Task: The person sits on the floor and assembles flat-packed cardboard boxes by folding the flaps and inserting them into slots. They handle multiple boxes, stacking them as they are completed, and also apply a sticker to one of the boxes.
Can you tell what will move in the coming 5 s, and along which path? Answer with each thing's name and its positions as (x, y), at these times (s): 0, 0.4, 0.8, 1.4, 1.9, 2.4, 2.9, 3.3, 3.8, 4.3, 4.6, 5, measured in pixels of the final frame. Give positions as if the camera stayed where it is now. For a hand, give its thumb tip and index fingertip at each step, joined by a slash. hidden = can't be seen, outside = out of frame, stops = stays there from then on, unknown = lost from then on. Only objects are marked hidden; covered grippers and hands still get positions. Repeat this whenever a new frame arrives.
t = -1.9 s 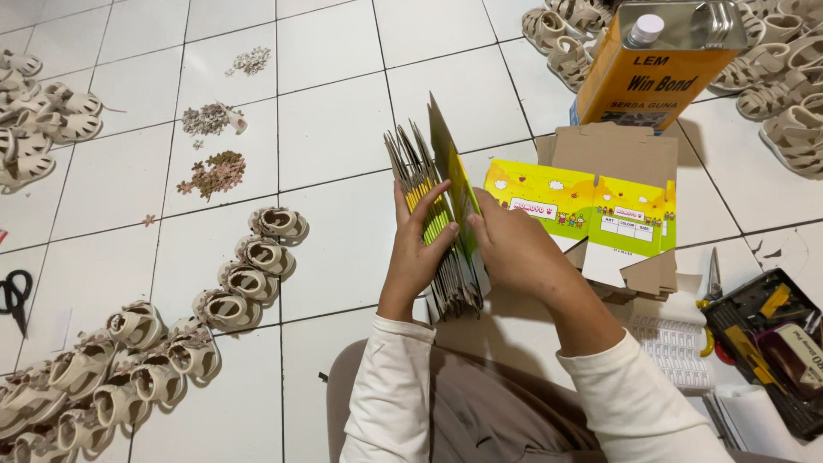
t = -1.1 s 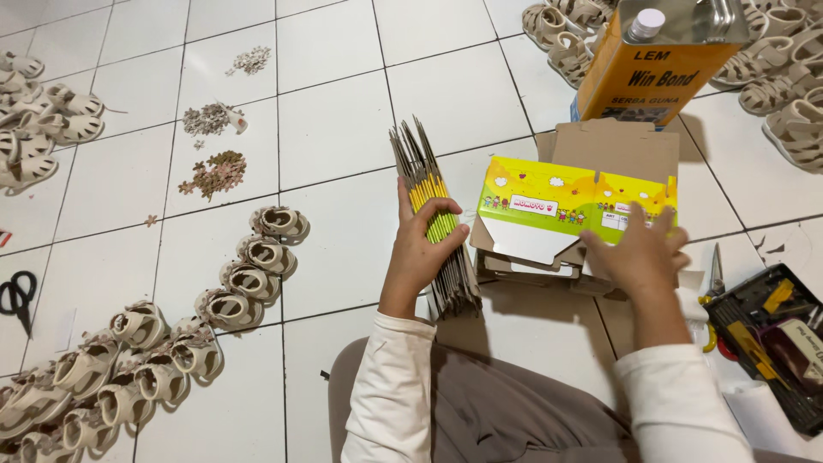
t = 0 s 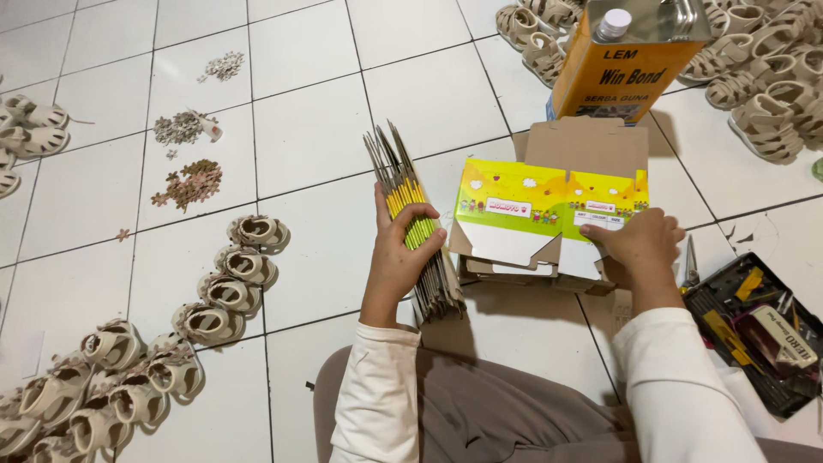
flat yellow-green box: (553, 208) (555, 190) (461, 188) (434, 196) (426, 203) hidden hidden hidden hidden hidden hidden hidden
flat yellow-green box: hidden hidden (565, 204) (565, 204) (565, 204) (565, 204) (574, 189) (464, 190) (433, 196) hidden hidden hidden
flat yellow-green box: hidden hidden hidden hidden hidden hidden hidden (563, 209) (563, 209) (563, 209) (557, 211) (543, 181)
left hand: (443, 231)/(434, 217) (443, 233)/(434, 218) (441, 232)/(434, 216) (436, 233)/(431, 208) (431, 232)/(423, 197) (443, 232)/(433, 207) (444, 232)/(434, 207) (439, 232)/(431, 208) (438, 230)/(429, 193) (439, 234)/(430, 218) stops
right hand: (585, 234)/(645, 225) (612, 206)/(649, 182) (484, 193)/(483, 142) (441, 224)/(441, 174) (438, 231)/(438, 192) (567, 230)/(610, 198) (612, 224)/(696, 163) (496, 204)/(494, 181) (446, 224)/(445, 198) (502, 231)/(507, 208) (582, 259)/(647, 211) (602, 197)/(603, 179)

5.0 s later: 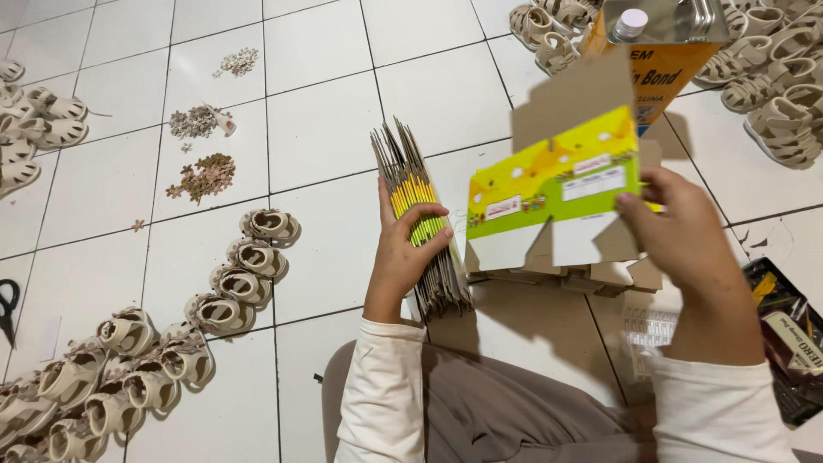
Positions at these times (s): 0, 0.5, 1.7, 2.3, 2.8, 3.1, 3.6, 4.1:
flat yellow-green box: (556, 180) (442, 187) hidden hidden hidden hidden hidden hidden
flat yellow-green box: hidden (571, 213) (576, 212) (446, 187) (450, 196) (434, 204) hidden hidden
left hand: (450, 231)/(442, 215) (449, 230)/(444, 210) (452, 224)/(442, 204) (449, 223)/(443, 198) (449, 229)/(434, 188) (445, 237)/(421, 194) (448, 228)/(441, 198) (454, 231)/(441, 203)
right hand: (614, 198)/(615, 180) (456, 225)/(458, 202) (623, 263)/(688, 229) (461, 232)/(462, 190) (463, 235)/(457, 202) (454, 250)/(448, 209) (454, 272)/(452, 223) (592, 250)/(648, 214)

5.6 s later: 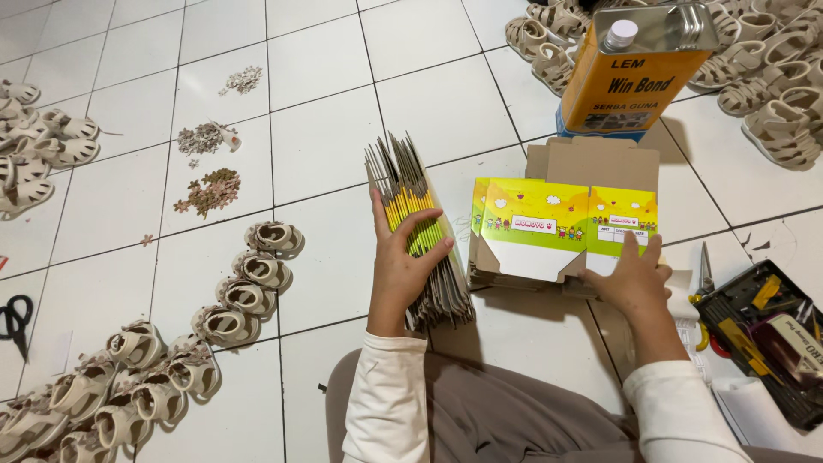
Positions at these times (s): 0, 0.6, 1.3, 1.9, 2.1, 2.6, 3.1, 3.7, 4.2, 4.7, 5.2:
flat yellow-green box: (571, 219) (516, 192) (439, 208) hidden hidden hidden hidden hidden hidden hidden hidden
flat yellow-green box: hidden hidden (570, 220) (573, 220) (586, 201) (463, 211) (453, 207) hidden hidden hidden hidden
flat yellow-green box: hidden hidden hidden hidden hidden (572, 219) (572, 219) (567, 221) (489, 186) (444, 206) hidden
left hand: (452, 240)/(437, 215) (450, 241)/(437, 213) (446, 241)/(430, 194) (457, 244)/(449, 233) (457, 244)/(448, 233) (453, 242)/(447, 216) (448, 244)/(441, 205) (451, 232)/(447, 217) (443, 231)/(445, 212) (440, 229)/(437, 210) (452, 241)/(439, 232)
right hand: (579, 276)/(630, 227) (569, 225)/(562, 207) (454, 252)/(457, 226) (594, 277)/(662, 227) (631, 240)/(697, 197) (478, 248)/(477, 216) (460, 250)/(459, 210) (587, 280)/(652, 231) (521, 232)/(520, 198) (460, 246)/(457, 216) (469, 299)/(469, 256)

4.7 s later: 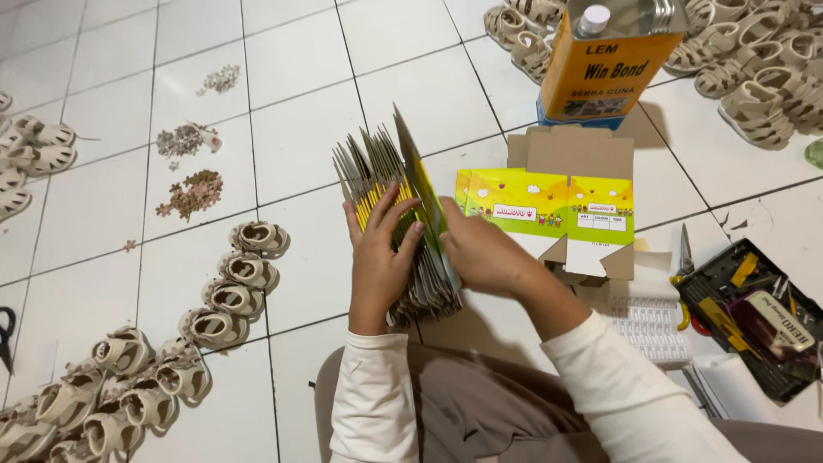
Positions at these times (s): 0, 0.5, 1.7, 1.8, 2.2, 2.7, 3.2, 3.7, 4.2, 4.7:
bundle of flat yellow-green boxes: (391, 226) (395, 224) (359, 244) (364, 243) (382, 235) (476, 210) (495, 257) (495, 261) (508, 248) (510, 258)
thick stack of flat yellow-green boxes: (548, 210) (548, 210) (496, 157) (485, 144) (449, 108) stops
left hand: (421, 222)/(418, 203) (435, 233)/(422, 226) (376, 266)/(364, 257) (378, 271)/(369, 260) (403, 262)/(393, 250) (506, 209)/(489, 175) (500, 256)/(455, 229) (436, 245)/(417, 243) (434, 285)/(408, 227) (446, 302)/(441, 246)
right hand: (443, 238)/(439, 208) (455, 290)/(454, 248) (534, 198)/(526, 208) (520, 183)/(514, 192) (488, 134)/(499, 150) (511, 202)/(505, 183) (552, 264)/(579, 246) (547, 277)/(548, 263) (560, 297)/(554, 272) (551, 293)/(544, 281)

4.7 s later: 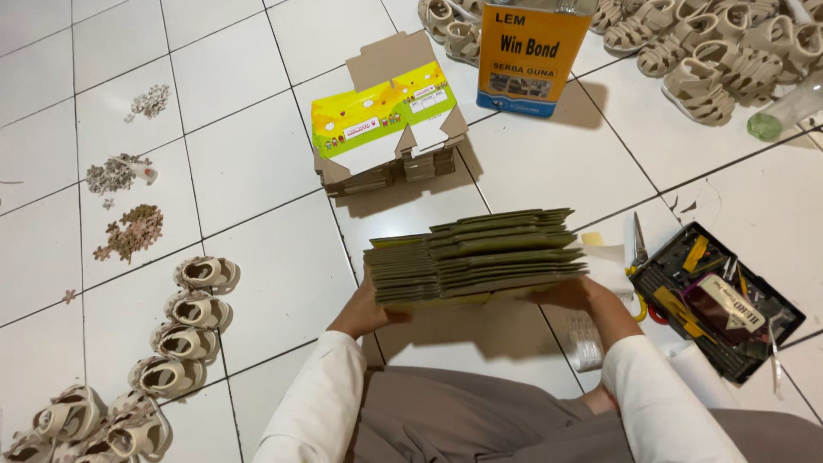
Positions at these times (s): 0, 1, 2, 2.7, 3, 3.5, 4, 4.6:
bundle of flat yellow-green boxes: (473, 261) (472, 258) (470, 267) (456, 273) (467, 273) (458, 265) (471, 288) (475, 293)
left hand: (413, 316)/(402, 258) (409, 305)/(364, 235) (471, 315)/(446, 289) (411, 281)/(397, 265) (408, 281)/(398, 254) (409, 309)/(405, 285) (417, 300)/(404, 311) (395, 290)/(408, 287)
right hand: (517, 292)/(511, 279) (525, 296)/(524, 264) (478, 320)/(502, 263) (527, 256)/(531, 258) (528, 273)/(518, 275) (524, 304)/(527, 265) (529, 304)/(531, 303) (545, 286)/(539, 280)

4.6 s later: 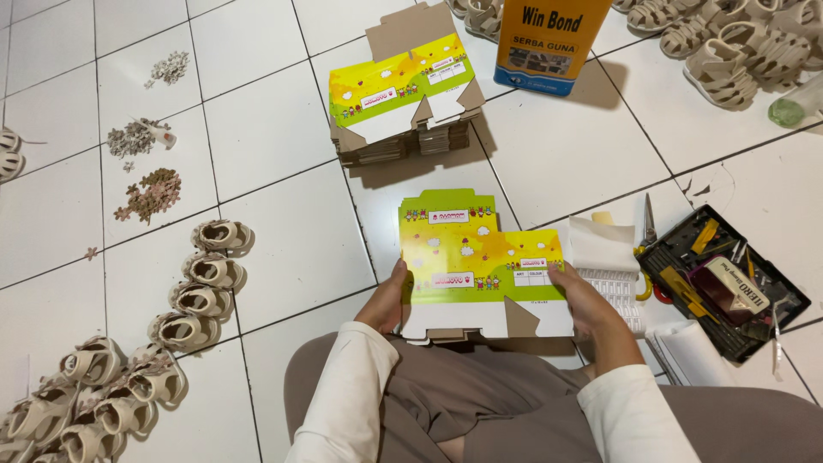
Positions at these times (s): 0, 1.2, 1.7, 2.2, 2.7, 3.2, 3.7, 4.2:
bundle of flat yellow-green boxes: (481, 270) (458, 254) stops
thick stack of flat yellow-green boxes: (405, 87) (408, 89) (402, 94) (395, 98) (376, 94) (353, 103) (340, 111) (335, 201)
left hand: (403, 262)/(416, 261) (395, 285)/(437, 279) unknown
right hand: (551, 265)/(545, 261) (496, 72)/(478, 101) (471, 106)/(457, 115) (460, 112)/(444, 123) (435, 142)/(452, 126) (376, 147)/(411, 104) (358, 108)/(384, 87) (339, 197)/(348, 186)

